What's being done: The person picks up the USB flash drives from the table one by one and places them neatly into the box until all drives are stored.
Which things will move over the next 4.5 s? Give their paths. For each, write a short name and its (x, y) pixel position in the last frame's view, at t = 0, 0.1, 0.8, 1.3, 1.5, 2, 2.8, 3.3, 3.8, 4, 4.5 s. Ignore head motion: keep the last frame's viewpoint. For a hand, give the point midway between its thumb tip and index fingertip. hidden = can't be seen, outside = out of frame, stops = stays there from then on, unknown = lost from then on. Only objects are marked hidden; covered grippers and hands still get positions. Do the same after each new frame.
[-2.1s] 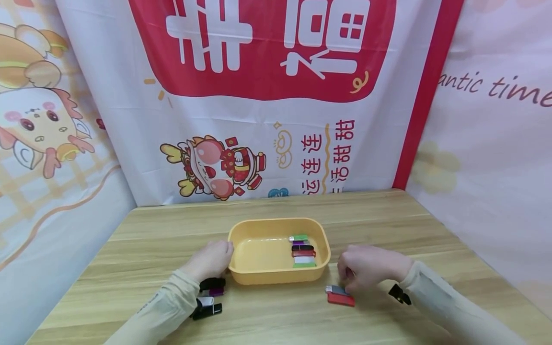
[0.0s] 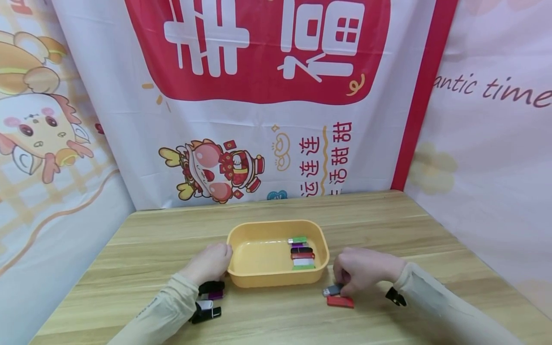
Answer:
grey USB flash drive: (334, 290) (334, 290) (335, 283) (330, 263) (310, 249) (300, 265) (301, 267) (300, 267) (298, 267) hidden hidden
right hand: (338, 290) (339, 290) (342, 284) (337, 264) (317, 251) (307, 257) (307, 262) (303, 266) stops

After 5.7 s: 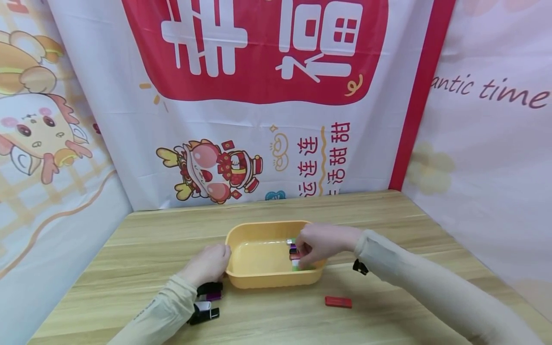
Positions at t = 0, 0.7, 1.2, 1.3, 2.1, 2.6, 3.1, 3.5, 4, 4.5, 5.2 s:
red USB flash drive: (338, 302) (338, 302) (338, 302) (338, 302) (338, 302) (337, 302) (337, 302) (337, 301) (335, 282) (332, 252) (294, 228)
right hand: (299, 262) (314, 250) (333, 260) (336, 262) (339, 290) (336, 297) (337, 302) (338, 300) (338, 283) (333, 256) (295, 232)

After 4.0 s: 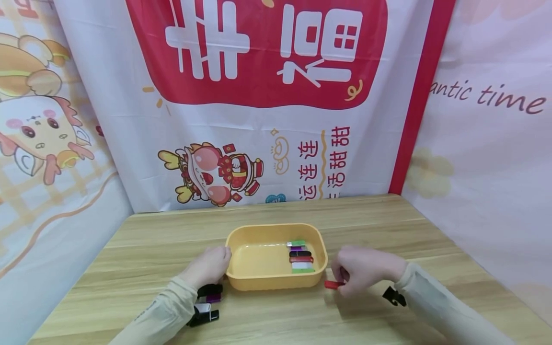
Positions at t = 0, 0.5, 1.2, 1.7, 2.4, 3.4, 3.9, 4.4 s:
red USB flash drive: (336, 285) (332, 254) (295, 231) (276, 239) (274, 246) stops
right hand: (339, 285) (333, 259) (296, 235) (277, 238) (272, 244) (275, 231) (302, 222) (316, 236)

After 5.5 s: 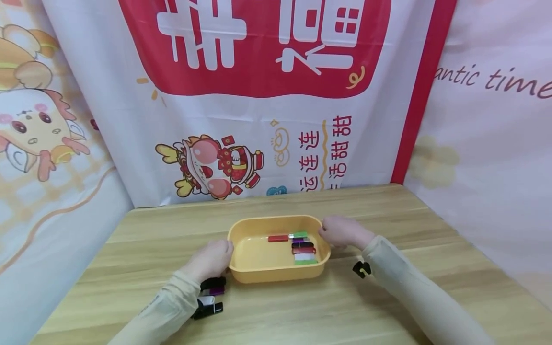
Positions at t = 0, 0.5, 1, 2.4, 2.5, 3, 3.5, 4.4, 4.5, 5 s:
black USB flash drive: hidden (215, 261) (215, 261) (213, 261) (213, 261) (213, 259) (213, 257) (214, 226) (221, 224) (247, 224)
left hand: (229, 250) (221, 239) (199, 254) (200, 266) (201, 266) (201, 264) (202, 264) (203, 237) (210, 233) (235, 229)

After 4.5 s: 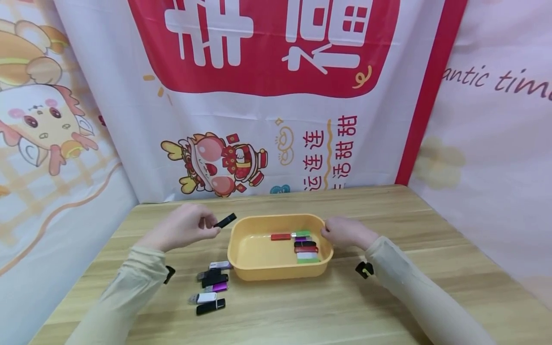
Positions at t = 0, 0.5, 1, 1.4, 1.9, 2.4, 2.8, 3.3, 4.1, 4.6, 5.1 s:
black USB flash drive: (225, 221) (251, 223) (250, 233) (253, 237) stops
left hand: (214, 230) (239, 227) (238, 234) (241, 236) (243, 235) (243, 241) (246, 235) (231, 211) (203, 256) (204, 262) (204, 263)

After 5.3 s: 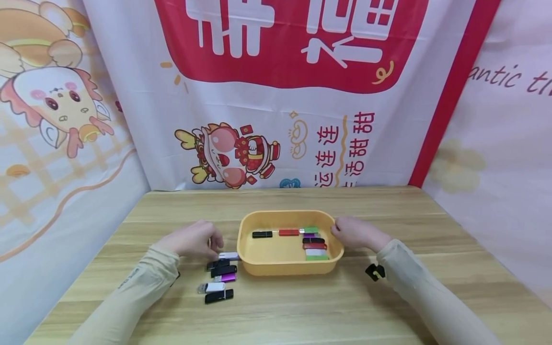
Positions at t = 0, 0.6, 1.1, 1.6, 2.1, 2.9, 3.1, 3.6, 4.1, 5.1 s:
white and lavender USB flash drive: (228, 256) (228, 255) (228, 253) (224, 246) (213, 231) (236, 219) (243, 221) (248, 223) (256, 228) (261, 240)
left hand: (215, 254) (218, 256) (218, 258) (210, 250) (200, 238) (224, 229) (231, 230) (236, 232) (244, 236) (251, 238)

